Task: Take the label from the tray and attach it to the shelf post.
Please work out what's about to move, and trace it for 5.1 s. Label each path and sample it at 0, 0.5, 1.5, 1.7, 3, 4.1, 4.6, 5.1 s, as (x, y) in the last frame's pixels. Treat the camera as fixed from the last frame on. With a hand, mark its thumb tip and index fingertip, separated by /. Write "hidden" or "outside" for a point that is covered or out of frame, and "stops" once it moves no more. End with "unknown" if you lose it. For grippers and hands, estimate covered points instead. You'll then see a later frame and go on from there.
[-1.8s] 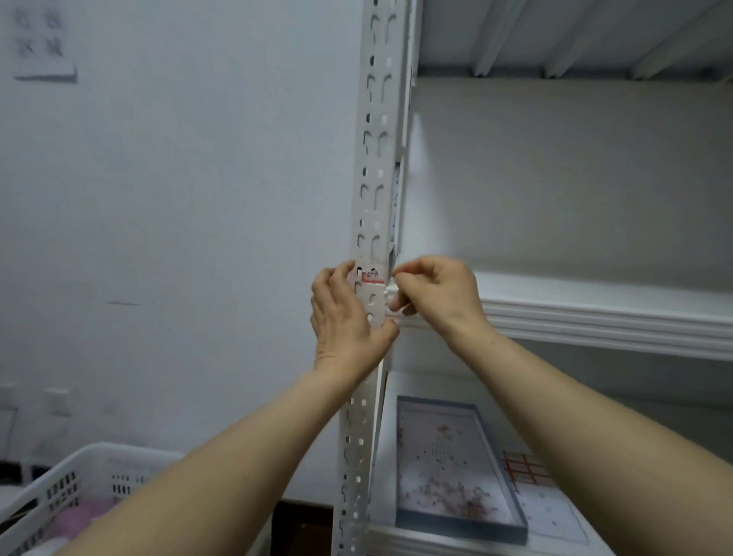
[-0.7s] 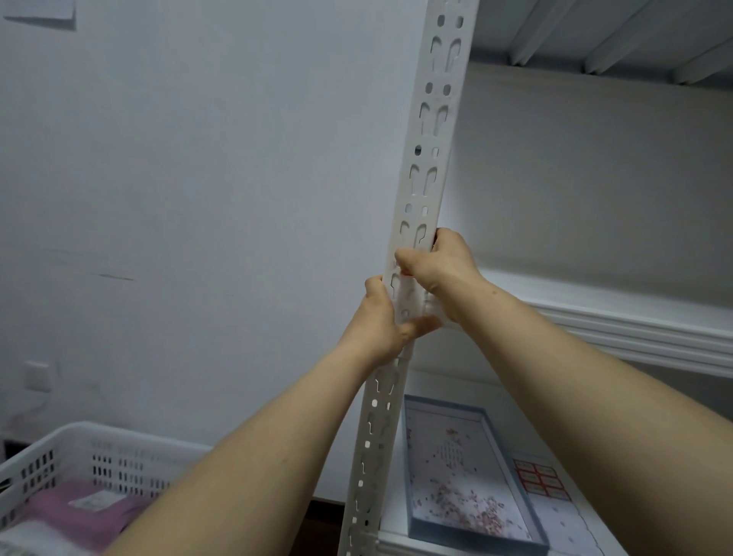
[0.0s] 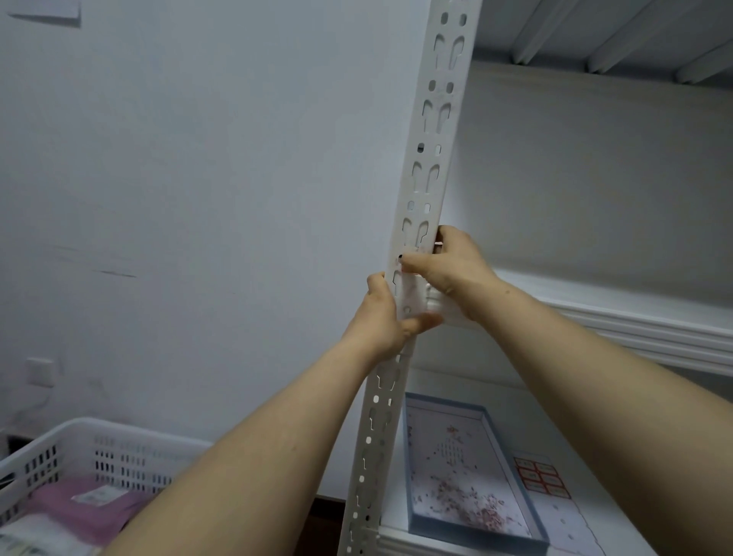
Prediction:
left hand: (439, 310)/(394, 283) (423, 313)/(396, 292) (433, 311)/(390, 282) (434, 315)/(394, 287) (431, 310)/(395, 285) (439, 310)/(396, 284) stops
right hand: (409, 260)/(410, 256) (399, 261)/(410, 258) (406, 269)/(423, 274) (404, 267)/(429, 267) (406, 268)/(413, 271) (413, 230)/(421, 255) (407, 242)/(412, 251) (418, 246)/(427, 268)

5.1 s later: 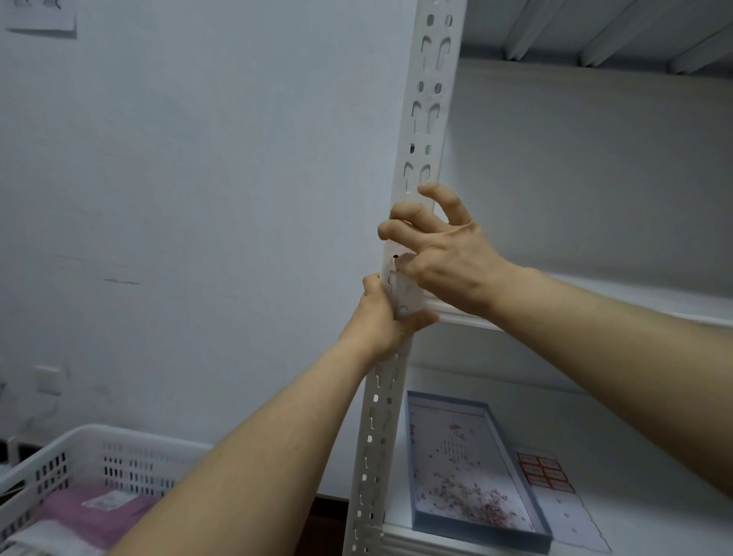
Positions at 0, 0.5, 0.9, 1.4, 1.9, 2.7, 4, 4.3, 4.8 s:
small red-and-white label scrap: hidden hidden (402, 268) (401, 265) (400, 263) (503, 369) hidden (489, 405) hidden
left hand: (436, 307)/(391, 283) (429, 309)/(394, 288) (435, 307)/(390, 281) (434, 307)/(390, 283) (411, 308)/(387, 290) (508, 368)/(494, 358) (471, 388)/(472, 403) (479, 408)/(475, 417) (483, 407)/(469, 425)
right hand: (411, 246)/(421, 268) (415, 257)/(418, 262) (406, 263)/(414, 266) (413, 256)/(416, 272) (412, 270)/(414, 275) (507, 370)/(498, 371) (505, 395)/(499, 396) (499, 407)/(498, 406) (511, 398)/(520, 416)

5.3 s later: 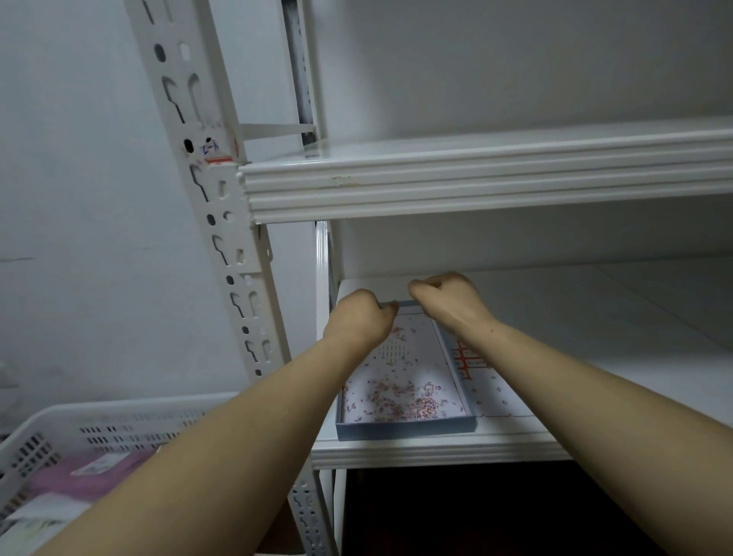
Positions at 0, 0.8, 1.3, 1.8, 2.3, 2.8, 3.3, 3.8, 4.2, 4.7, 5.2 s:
left hand: (394, 297)/(380, 324) (291, 225)/(281, 207) (221, 140)/(226, 147) (214, 135)/(223, 149) (215, 138)/(238, 150) (214, 142)/(237, 151) (218, 146)/(237, 152) (223, 142)/(239, 154) (221, 140)/(244, 151) (215, 144)/(234, 156) (160, 107)/(241, 132)
right hand: (414, 290)/(433, 304) (314, 197)/(292, 213) (217, 71)/(211, 106) (208, 57)/(222, 125) (189, 53)/(215, 122) (210, 71)/(223, 122) (209, 68)/(218, 116) (208, 72)/(214, 115) (206, 72)/(212, 111) (206, 74)/(213, 114) (202, 151)/(217, 140)

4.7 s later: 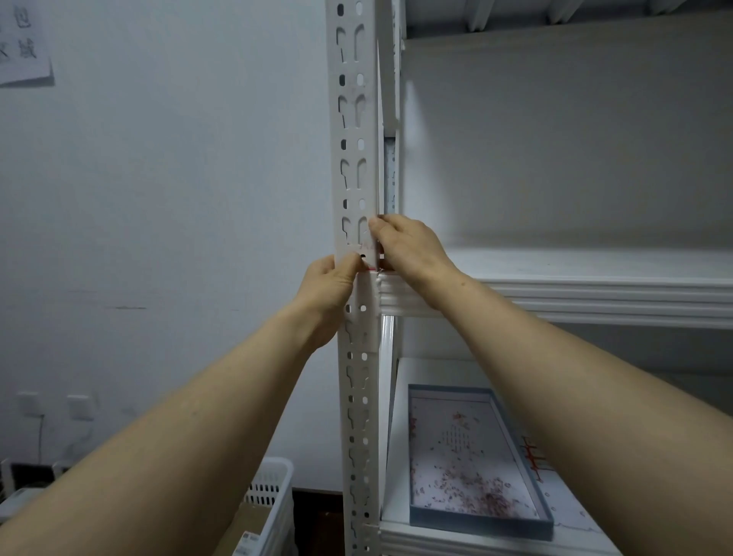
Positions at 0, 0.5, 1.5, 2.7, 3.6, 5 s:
small red-and-white label scrap: hidden (360, 263) hidden (463, 359) (497, 395) hidden
left hand: (363, 257)/(376, 267) (333, 232)/(380, 249) (336, 230)/(378, 253) (462, 360)/(452, 335) (487, 386)/(481, 406) (467, 378)/(463, 409)
right hand: (370, 215)/(362, 236) (364, 266)/(370, 257) (362, 240)/(365, 251) (462, 354)/(460, 365) (509, 399)/(499, 399) (490, 389)/(499, 411)

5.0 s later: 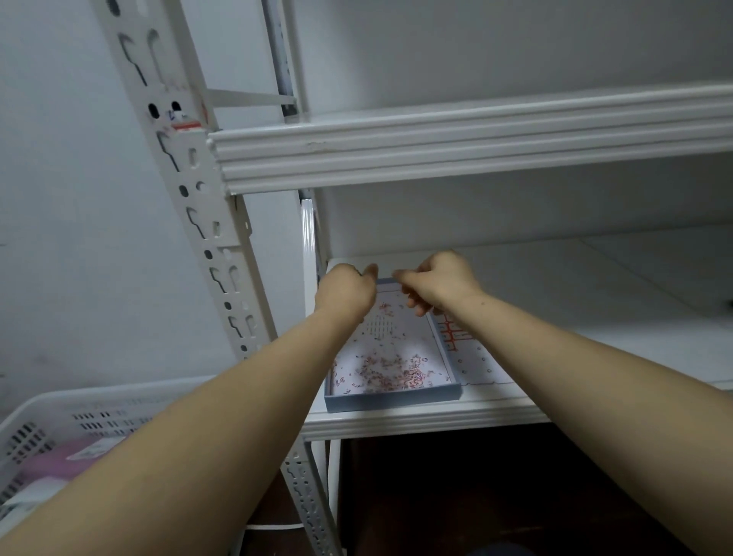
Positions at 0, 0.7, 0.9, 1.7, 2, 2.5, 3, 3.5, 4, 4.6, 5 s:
left hand: (372, 265)/(371, 297) (201, 168)/(178, 125) (151, 112)/(107, 114) (167, 117)/(172, 123) (165, 112)/(181, 114) (172, 118)/(183, 124) (173, 105)/(188, 116) (171, 121)/(189, 116) (191, 110)/(198, 125) (180, 103)/(185, 125) (176, 98)/(190, 124)
right hand: (395, 272)/(404, 293) (266, 178)/(264, 193) (223, 47)/(212, 58) outside/(170, 49) outside/(173, 51) outside/(175, 49) outside/(175, 50) (144, 1)/(176, 53) (139, 3)/(173, 52) (152, 11)/(176, 60) (149, 8)/(177, 57)

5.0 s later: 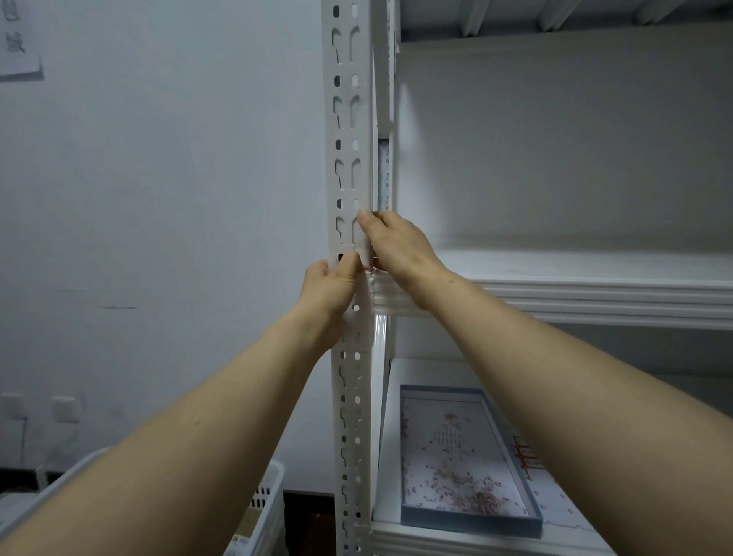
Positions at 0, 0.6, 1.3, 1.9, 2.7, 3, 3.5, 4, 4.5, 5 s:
left hand: (357, 251)/(364, 269) (365, 261)/(367, 269) (365, 259)/(360, 267) (366, 261)/(348, 276) (364, 265)/(362, 267) (365, 261)/(356, 271) (355, 265)/(339, 273) (358, 264)/(346, 274) (363, 265)/(345, 277) (355, 268)/(343, 279)

